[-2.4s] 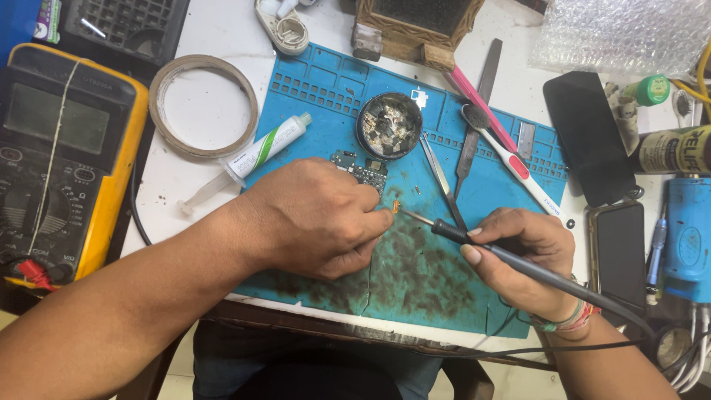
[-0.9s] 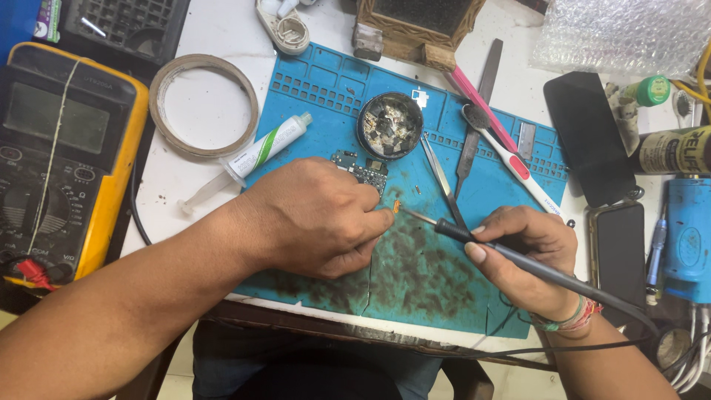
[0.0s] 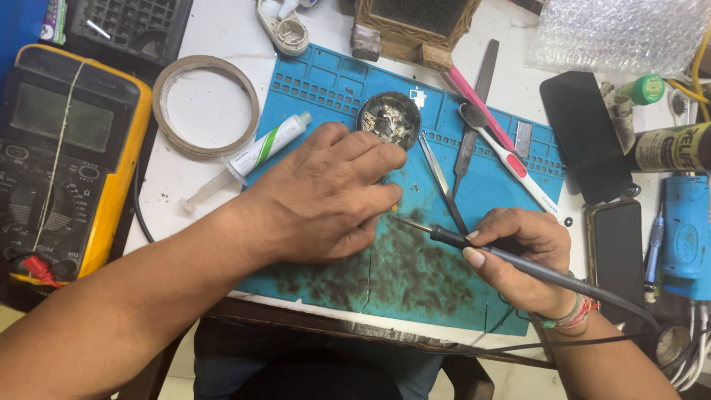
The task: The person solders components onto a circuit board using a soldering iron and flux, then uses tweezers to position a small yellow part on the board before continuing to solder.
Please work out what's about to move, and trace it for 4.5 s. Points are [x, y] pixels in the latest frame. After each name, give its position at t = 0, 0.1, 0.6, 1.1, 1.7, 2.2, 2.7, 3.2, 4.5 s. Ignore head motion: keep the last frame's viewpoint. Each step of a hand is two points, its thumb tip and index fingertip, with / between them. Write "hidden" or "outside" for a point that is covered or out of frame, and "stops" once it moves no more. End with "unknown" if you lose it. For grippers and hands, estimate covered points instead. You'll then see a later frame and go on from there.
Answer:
left hand: [372, 223]/[384, 198] [372, 223]/[379, 203] [372, 222]/[371, 206] [374, 230]/[373, 213] [374, 231]/[374, 213] [373, 230]/[374, 213] [371, 229]/[373, 213] [372, 228]/[374, 211] [373, 231]/[379, 205]

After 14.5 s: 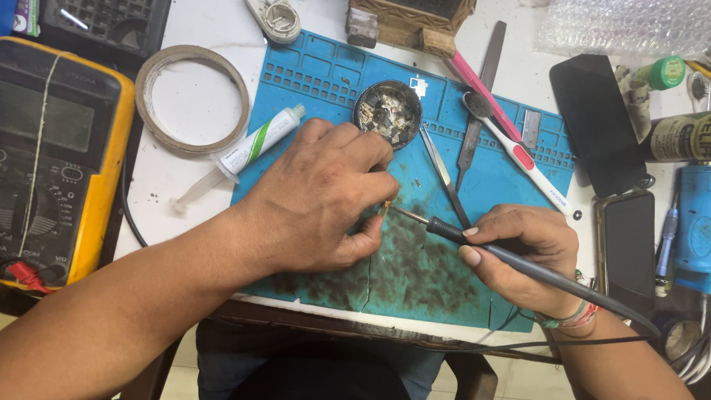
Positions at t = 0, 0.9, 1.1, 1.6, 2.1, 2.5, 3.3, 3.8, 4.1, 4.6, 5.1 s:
soldering iron: [512, 259] [513, 259] [512, 261] [513, 262] [513, 259] [524, 256] [527, 213] [527, 207] [535, 250] [519, 269] [515, 268]
left hand: [371, 225]/[374, 202] [371, 224]/[374, 203] [371, 224]/[375, 203] [372, 222]/[372, 206] [372, 220]/[372, 206] [376, 211]/[384, 188] [377, 171]/[364, 127] [375, 177]/[365, 136] [374, 226]/[353, 223] [365, 220]/[353, 218] [372, 217]/[358, 215]
right hand: [469, 248]/[473, 238] [469, 250]/[473, 239] [469, 249]/[474, 239] [467, 251]/[473, 240] [470, 250]/[473, 238] [482, 243]/[488, 230] [467, 168]/[474, 161] [477, 163]/[485, 166] [495, 231]/[501, 221] [478, 255]/[483, 247] [472, 256]/[477, 246]

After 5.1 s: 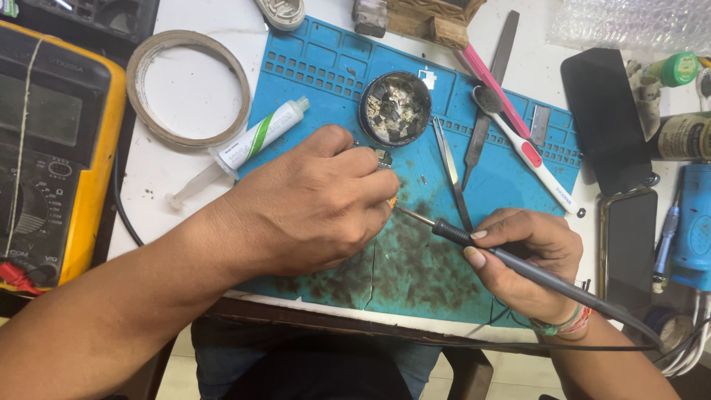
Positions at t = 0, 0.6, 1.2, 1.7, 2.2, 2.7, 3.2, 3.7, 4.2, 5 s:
left hand: [374, 211]/[360, 208] [375, 212]/[351, 215] stops

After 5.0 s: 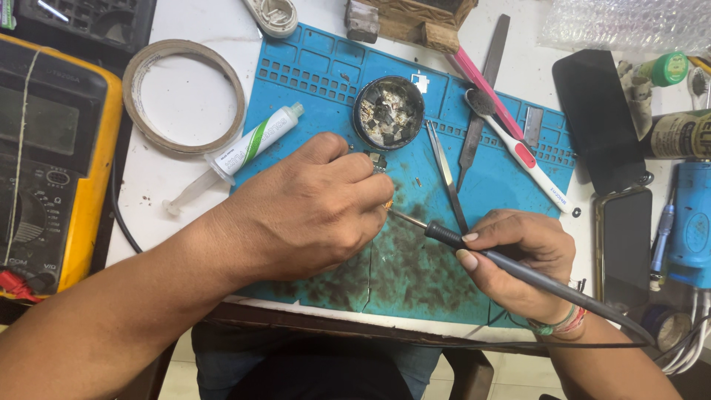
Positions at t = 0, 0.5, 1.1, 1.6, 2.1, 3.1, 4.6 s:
soldering iron: [511, 267] [512, 266] [514, 265] [513, 262] [512, 263] [536, 313] hidden
left hand: [372, 213]/[351, 218] [368, 214]/[344, 222] [366, 216]/[344, 224] [369, 213]/[354, 214] [368, 211]/[348, 217] [384, 335]/[376, 323] outside
right hand: [467, 252]/[473, 242] [467, 253]/[473, 243] [471, 252]/[476, 244] [470, 249]/[475, 240] [468, 251]/[474, 242] [482, 267]/[510, 271] [273, 155]/[274, 127]

